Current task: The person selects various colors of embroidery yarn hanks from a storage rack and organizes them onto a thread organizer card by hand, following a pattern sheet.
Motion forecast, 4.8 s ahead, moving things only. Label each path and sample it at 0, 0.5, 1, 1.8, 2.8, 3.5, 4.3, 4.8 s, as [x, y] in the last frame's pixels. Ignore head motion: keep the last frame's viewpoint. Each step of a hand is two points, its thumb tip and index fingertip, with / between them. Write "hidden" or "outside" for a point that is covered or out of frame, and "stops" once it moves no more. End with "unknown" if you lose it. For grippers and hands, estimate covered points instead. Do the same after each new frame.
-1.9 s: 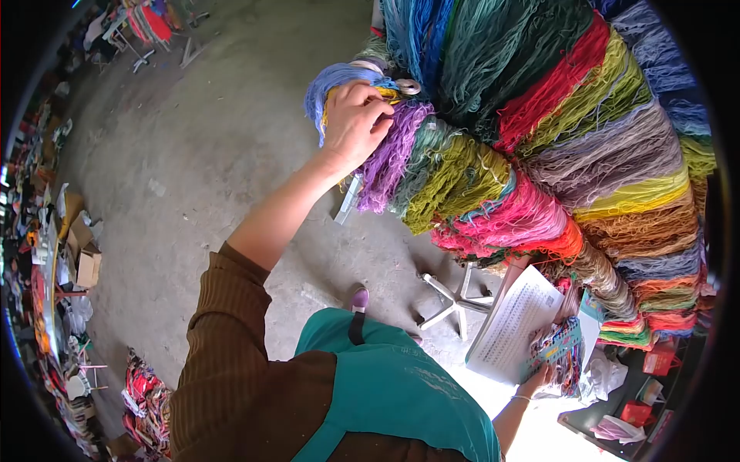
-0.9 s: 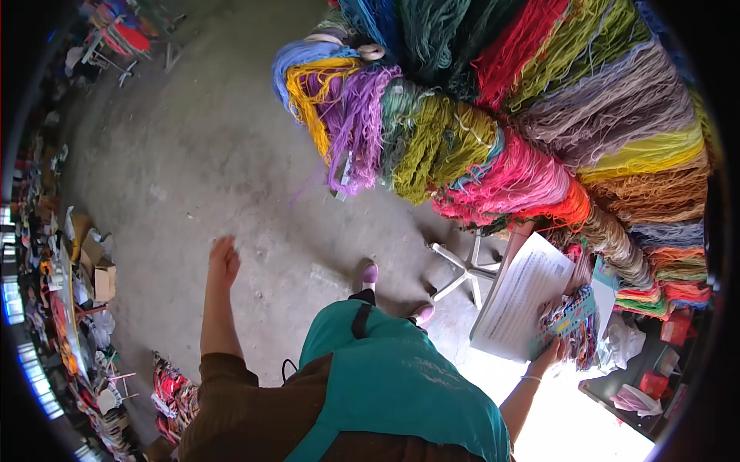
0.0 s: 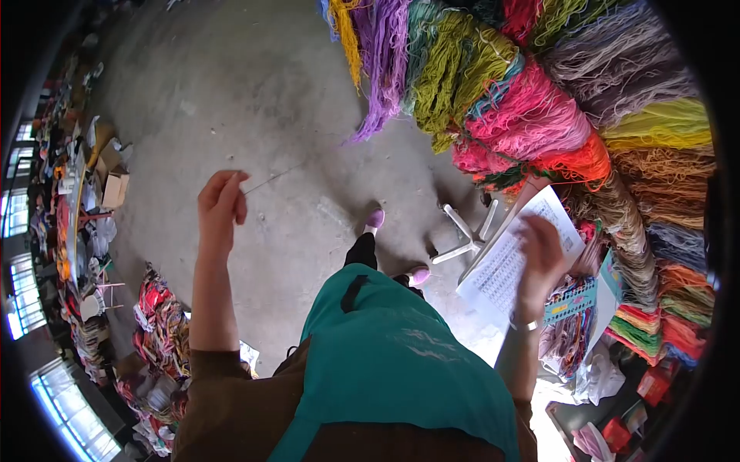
turquoise thread organizer card with threads: [569, 305] [569, 305] [569, 305] [569, 305] [569, 305] [569, 305] [581, 331] [582, 329]
purple yarn strand: [273, 178] [349, 118] [460, 163] [636, 288] [520, 380] [524, 332] hidden hidden
left hand: [237, 177]/[246, 177] [324, 105]/[337, 111] [372, 103]/[377, 110] [684, 290]/[685, 277] [523, 364]/[518, 352] [524, 330]/[513, 333] [496, 259]/[508, 260] [495, 261]/[511, 261]
right hand: [529, 232]/[529, 216] [358, 88]/[368, 100] unknown

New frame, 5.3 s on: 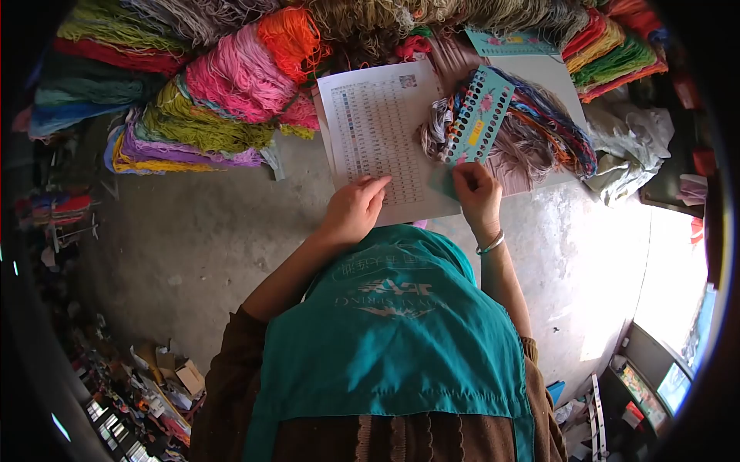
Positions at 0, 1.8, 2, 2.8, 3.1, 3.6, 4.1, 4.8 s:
left hand: [382, 193]/[389, 180] [354, 192]/[361, 162] unknown

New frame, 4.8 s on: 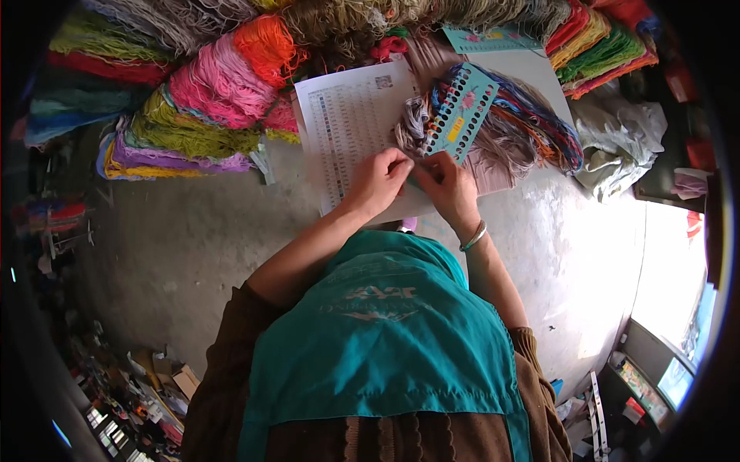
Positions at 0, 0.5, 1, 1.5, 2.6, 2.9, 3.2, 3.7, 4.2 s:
turquoise thread organizer card with threads: [456, 127] [458, 126] [452, 128] [454, 131] [620, 110] [678, 113] [509, 134] [502, 138] [521, 125]
purple yarn strand: [413, 163] [430, 162] [341, 140] [335, 152] [451, 116] [459, 141] hidden hidden hidden
left hand: [411, 164]/[410, 169] [425, 169]/[424, 172] [255, 103]/[250, 120] [273, 167]/[274, 156] [335, 195]/[342, 172] [339, 194]/[346, 172] [339, 194]/[344, 171] [348, 164]/[349, 152] [368, 148]/[373, 138]
right hand: [421, 173]/[430, 166] [425, 165]/[429, 158] [417, 177]/[425, 158] [455, 159]/[463, 148] unknown

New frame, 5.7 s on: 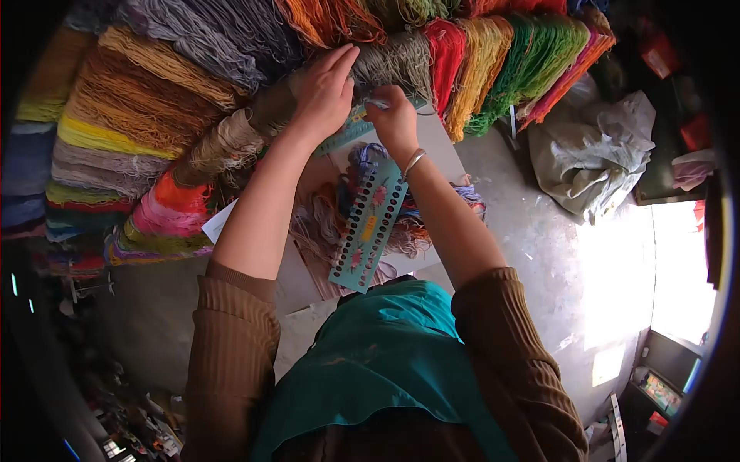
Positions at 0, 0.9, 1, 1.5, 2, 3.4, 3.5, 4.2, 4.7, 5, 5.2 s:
right hand: [369, 105]/[378, 93] [373, 101]/[373, 102] [371, 101]/[371, 101] [357, 98]/[362, 95] [372, 103]/[370, 104] [371, 111]/[378, 101] [369, 107]/[376, 97] [395, 110]/[395, 110] [394, 112]/[396, 114] [394, 112]/[394, 115] [402, 107]/[400, 109]

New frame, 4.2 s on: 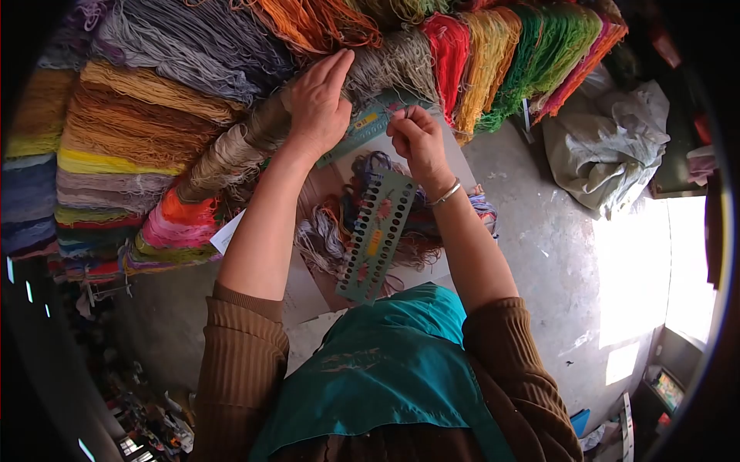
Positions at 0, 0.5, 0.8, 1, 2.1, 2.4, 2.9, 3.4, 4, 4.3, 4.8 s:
bunch of grey yarn strands: [400, 105] [403, 108] [402, 111] [398, 109] [398, 102] [435, 105] [557, 241] [590, 320] [510, 301] [432, 303] [338, 307]
left hand: [337, 93]/[352, 52] [337, 93]/[352, 52] [339, 94]/[352, 52] [339, 94]/[352, 51] [342, 96]/[352, 51] [340, 96]/[352, 50] [342, 98]/[352, 51] [484, 182]/[508, 155] [502, 312]/[500, 304] [434, 302]/[435, 295] [333, 308]/[338, 305]
right hand: [396, 118]/[397, 118] [395, 120]/[397, 122] [395, 121]/[395, 123] [403, 115]/[402, 117] [396, 111]/[397, 111] [429, 124]/[430, 131] [605, 313]/[604, 309] [600, 294]/[598, 292] [510, 321]/[537, 257] [416, 331]/[428, 261] [349, 311]/[347, 307]

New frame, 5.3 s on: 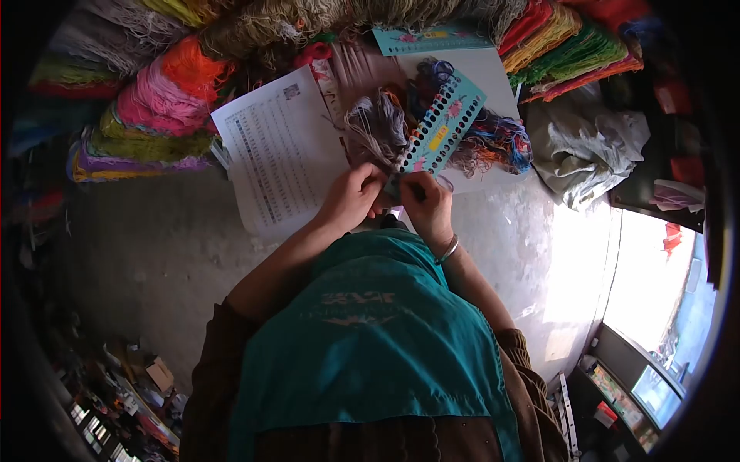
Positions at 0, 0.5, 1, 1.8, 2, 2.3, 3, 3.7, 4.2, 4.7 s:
bunch of grey yarn strands: [390, 180] [391, 178] [388, 177] [337, 149] [292, 135] [280, 124] [306, 135] [311, 138] stops
left hand: [379, 183]/[384, 180] [381, 183]/[383, 182] [382, 179]/[385, 183] [280, 124]/[281, 132] [205, 100]/[202, 116] [164, 85]/[168, 86] [370, 180]/[367, 176] [377, 180]/[373, 177] [378, 185]/[374, 179] [380, 186]/[381, 180]
right hand: [405, 188]/[406, 182] [400, 189]/[403, 182] [392, 180]/[403, 172] [394, 185]/[404, 167] [395, 185]/[401, 167] [397, 185]/[401, 166] [395, 186]/[397, 177] [392, 184]/[395, 176] [400, 187]/[402, 180] [406, 188]/[408, 180]

